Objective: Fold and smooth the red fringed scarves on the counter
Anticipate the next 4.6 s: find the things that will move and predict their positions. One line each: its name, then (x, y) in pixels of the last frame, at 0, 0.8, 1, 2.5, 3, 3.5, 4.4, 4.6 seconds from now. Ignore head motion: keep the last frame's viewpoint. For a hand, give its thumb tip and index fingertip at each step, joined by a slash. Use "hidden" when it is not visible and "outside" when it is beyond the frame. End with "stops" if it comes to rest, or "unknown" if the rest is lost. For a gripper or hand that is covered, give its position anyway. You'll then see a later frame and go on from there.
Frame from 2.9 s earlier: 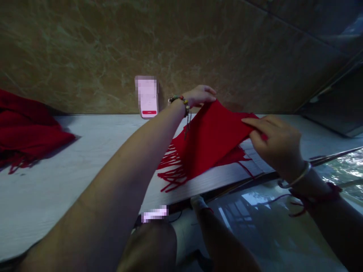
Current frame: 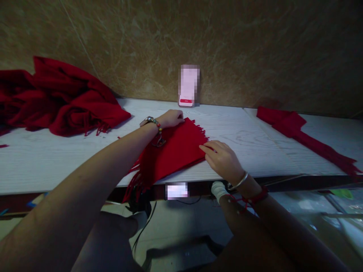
red fringed scarf: (171, 150) (164, 148) (165, 144) (169, 144) (164, 143) (167, 146) (178, 141) (179, 140)
left hand: (183, 119)/(182, 120) (143, 129)/(146, 118) unknown
right hand: (206, 152)/(196, 147) (173, 130)/(170, 120) (174, 132)/(172, 122) (175, 151)/(169, 138) (172, 170)/(163, 152) (173, 149)/(169, 137) (184, 124)/(186, 118) (191, 121)/(191, 116)

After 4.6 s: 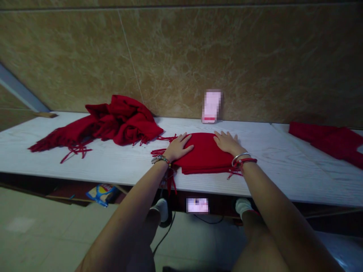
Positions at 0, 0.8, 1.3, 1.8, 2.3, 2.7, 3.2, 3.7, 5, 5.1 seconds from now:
red fringed scarf: (202, 153) (197, 154) (199, 153) (201, 152) (196, 147) (194, 146) (191, 147) (196, 148) (182, 152) (183, 153)
left hand: (193, 146)/(190, 136) (190, 146)/(189, 137) (189, 145)/(188, 136) (191, 154)/(193, 143) (211, 174)/(218, 158) (198, 160)/(212, 154) (188, 154)/(202, 147) (188, 146)/(198, 133) (154, 161)/(160, 151) (154, 162)/(160, 152)
right hand: (214, 137)/(213, 132) (202, 149)/(202, 139) (213, 146)/(211, 136) (220, 145)/(215, 138) (230, 147)/(224, 139) (227, 157)/(222, 148) (226, 160)/(220, 151) (226, 160)/(220, 151) (238, 157)/(233, 148) (250, 157)/(244, 149)

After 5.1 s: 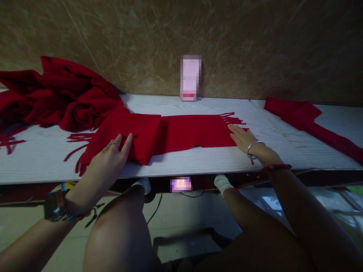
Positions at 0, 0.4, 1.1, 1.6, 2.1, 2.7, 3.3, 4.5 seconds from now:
red fringed scarf: (159, 136) (163, 137) (166, 135) (168, 136) (172, 137) (172, 136) (176, 137) (180, 136)
left hand: (119, 150)/(129, 136) (129, 157)/(141, 139) (148, 135)/(145, 116) (161, 157)/(162, 135) (149, 163)/(161, 147) (163, 161)/(170, 141) (179, 131)/(179, 122) (171, 141)/(179, 116)
right hand: (229, 135)/(224, 127) (234, 132)/(228, 124) (208, 141)/(204, 132) (211, 143)/(205, 133) unknown

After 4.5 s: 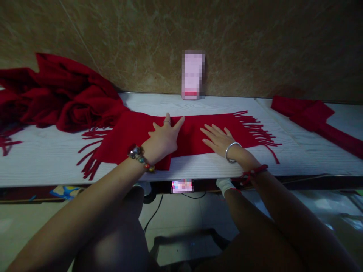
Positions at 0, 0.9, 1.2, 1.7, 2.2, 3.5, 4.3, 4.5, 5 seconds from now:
left hand: (171, 143)/(180, 116) (173, 137)/(182, 129) (167, 133)/(170, 133) (162, 134)/(164, 134) (172, 140)/(170, 136) (124, 128)/(132, 115) (169, 133)/(166, 110) (173, 137)/(166, 111) (151, 166)/(151, 132)
right hand: (203, 140)/(199, 130) (202, 139)/(198, 129) (203, 140)/(199, 130) (204, 140)/(199, 130) (204, 140)/(200, 130) (226, 143)/(222, 133) (234, 142)/(229, 133) stops

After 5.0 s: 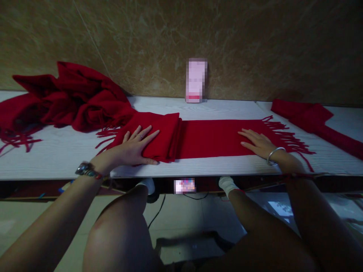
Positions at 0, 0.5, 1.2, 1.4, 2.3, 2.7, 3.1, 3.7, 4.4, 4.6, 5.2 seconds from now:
red fringed scarf: (190, 138) (189, 138) (192, 136) (192, 136) (171, 141) (171, 142) (169, 145) (161, 147) (163, 148) (163, 147) (167, 149)
left hand: (158, 164)/(158, 132) (152, 155)/(154, 130) (140, 132)/(144, 122) (143, 133)/(143, 122) (116, 131)/(109, 116) (146, 128)/(141, 119) (133, 134)/(131, 125) unknown
right hand: (238, 142)/(234, 134) (214, 138)/(209, 125) (170, 147)/(167, 128) (170, 147)/(167, 128) (181, 143)/(176, 133) (200, 141)/(200, 130) (200, 144)/(199, 133) (181, 147)/(181, 133) (234, 141)/(230, 133) (241, 132)/(243, 125) (206, 132)/(203, 124)

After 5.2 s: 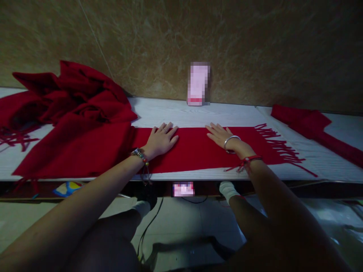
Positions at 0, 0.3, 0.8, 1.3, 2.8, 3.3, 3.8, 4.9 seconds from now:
left hand: (177, 136)/(176, 128) (176, 136)/(176, 128) (187, 145)/(182, 133) (188, 147)/(185, 134) (183, 144)/(183, 135) (183, 144)/(183, 134) (174, 139)/(169, 130) (144, 132)/(132, 122)
right hand: (207, 135)/(204, 127) (241, 130)/(239, 126) (216, 140)/(216, 128) (229, 147)/(224, 138) (229, 132)/(224, 127) (216, 137)/(211, 129) (238, 130)/(238, 123) (192, 137)/(189, 128)

